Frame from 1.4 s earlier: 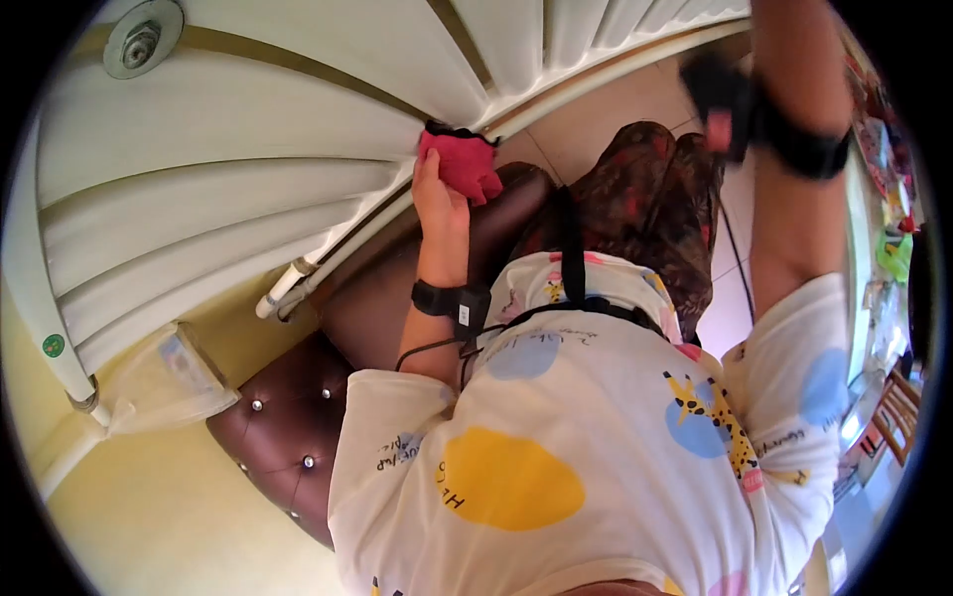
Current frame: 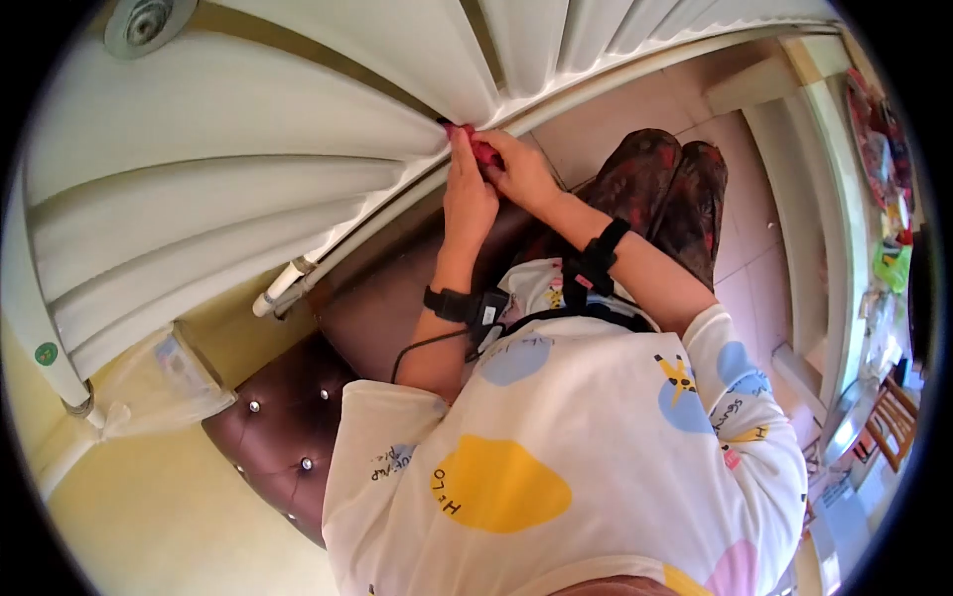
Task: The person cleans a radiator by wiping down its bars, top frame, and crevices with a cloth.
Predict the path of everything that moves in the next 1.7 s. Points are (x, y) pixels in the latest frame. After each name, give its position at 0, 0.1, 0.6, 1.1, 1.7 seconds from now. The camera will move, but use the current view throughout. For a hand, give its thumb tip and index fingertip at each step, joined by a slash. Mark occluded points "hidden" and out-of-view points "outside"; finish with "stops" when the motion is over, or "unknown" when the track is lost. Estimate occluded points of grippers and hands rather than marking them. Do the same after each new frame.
pink cloth with black trim: (476, 148) (481, 153) (493, 118) outside (640, 58)
left hand: (482, 170)/(457, 127) (480, 176)/(465, 131) (343, 163)/(315, 149) unknown
right hand: (488, 162)/(482, 131) (493, 164)/(485, 136) (481, 138)/(508, 93) (498, 58)/(462, 29) (625, 66)/(643, 45)

